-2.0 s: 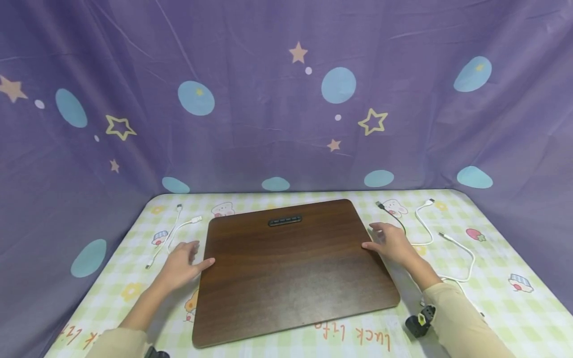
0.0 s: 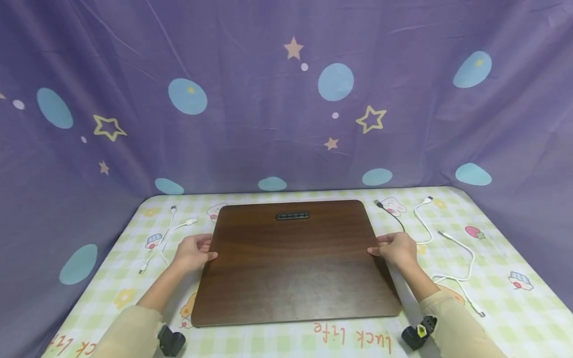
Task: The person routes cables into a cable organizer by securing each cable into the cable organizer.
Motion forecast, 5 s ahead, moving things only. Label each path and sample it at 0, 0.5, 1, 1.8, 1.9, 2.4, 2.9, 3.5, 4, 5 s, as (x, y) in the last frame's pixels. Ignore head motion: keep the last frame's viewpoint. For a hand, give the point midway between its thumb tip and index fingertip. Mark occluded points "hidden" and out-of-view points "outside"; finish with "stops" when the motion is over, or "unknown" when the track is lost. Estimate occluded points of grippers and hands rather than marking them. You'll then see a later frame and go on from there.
short white USB cable: (171, 232) (171, 232) (171, 232) (171, 232) (171, 232) (192, 223) (186, 244) (190, 241) (200, 243) (229, 248)
left hand: (207, 245) (208, 245) (203, 239) (184, 219) (182, 219) (182, 223) (183, 219) (186, 213) (188, 210) (196, 205)
right hand: (366, 245) (367, 246) (368, 246) (352, 240) (350, 239) (331, 241) (300, 238) (269, 241) (250, 243) (224, 248)

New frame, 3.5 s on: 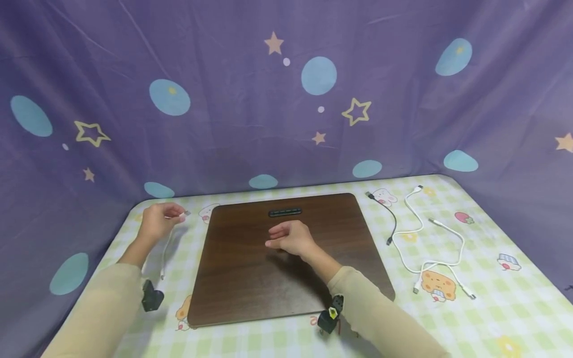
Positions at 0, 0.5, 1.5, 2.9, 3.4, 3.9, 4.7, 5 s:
short white USB cable: (166, 246) (173, 247) (190, 247) (226, 228) (238, 226) (253, 225) (271, 225) (272, 225)
left hand: (177, 216) (178, 213) (186, 207) (220, 190) (232, 188) (244, 188) (263, 193) (265, 194)
right hand: (261, 239) (243, 242) (217, 249) (213, 247) (229, 248) (249, 249) (267, 248) (266, 247)

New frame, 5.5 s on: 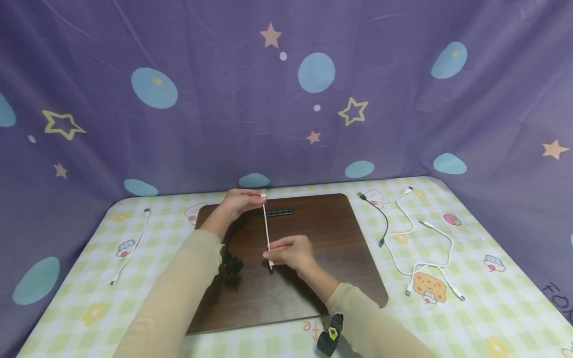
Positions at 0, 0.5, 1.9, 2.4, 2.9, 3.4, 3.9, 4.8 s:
left hand: (256, 197) (256, 200) (259, 204) (258, 203) (249, 201) (238, 200) (222, 202) (169, 211)
right hand: (259, 251) (259, 252) (258, 256) (260, 255) (262, 254) (263, 250) (258, 248) (235, 251)

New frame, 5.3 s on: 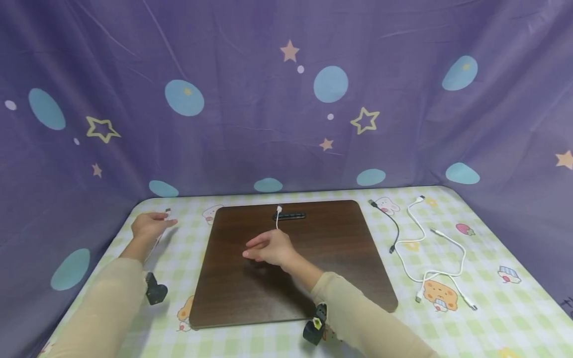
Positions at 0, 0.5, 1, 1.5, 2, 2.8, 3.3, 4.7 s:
short white USB cable: (162, 236) (162, 236) (163, 243) (174, 241) (193, 241) (226, 238) (240, 236) (282, 231)
left hand: (164, 219) (160, 226) (157, 229) (170, 222) (192, 217) (224, 214) (236, 213) (273, 203)
right hand: (238, 251) (232, 254) (226, 256) (218, 258) (211, 261) (218, 250) (230, 247) (275, 246)

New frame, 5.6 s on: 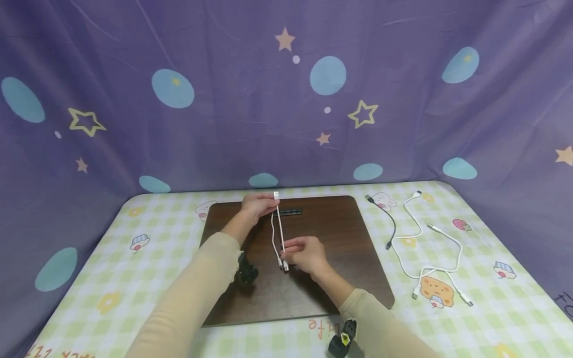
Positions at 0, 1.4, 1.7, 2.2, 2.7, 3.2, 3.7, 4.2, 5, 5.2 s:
short white USB cable: (281, 231) (279, 230) (280, 230) (280, 231) (273, 240) stops
left hand: (270, 199) (274, 203) (274, 203) (273, 201) (269, 199) (270, 204) (273, 205) (281, 210) (300, 219) (304, 220)
right hand: (275, 252) (276, 253) (277, 253) (277, 250) (302, 236) (336, 219) (357, 205) (368, 202) (368, 206) (369, 206)

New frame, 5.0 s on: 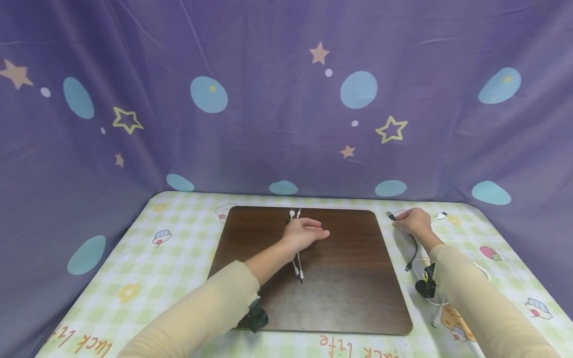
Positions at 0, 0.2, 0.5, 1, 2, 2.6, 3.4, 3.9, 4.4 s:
short black USB cable: (415, 242) (414, 241) (414, 241) (413, 244) (418, 246) (425, 237) (413, 243) (384, 248) (359, 243)
left hand: (319, 229) (323, 232) (330, 236) (341, 241) (362, 244) (380, 248) (392, 259) (367, 264) (344, 259)
right hand: (389, 224) (389, 224) (390, 225) (390, 224) (392, 217) (399, 210) (385, 209) (364, 211) (347, 208)

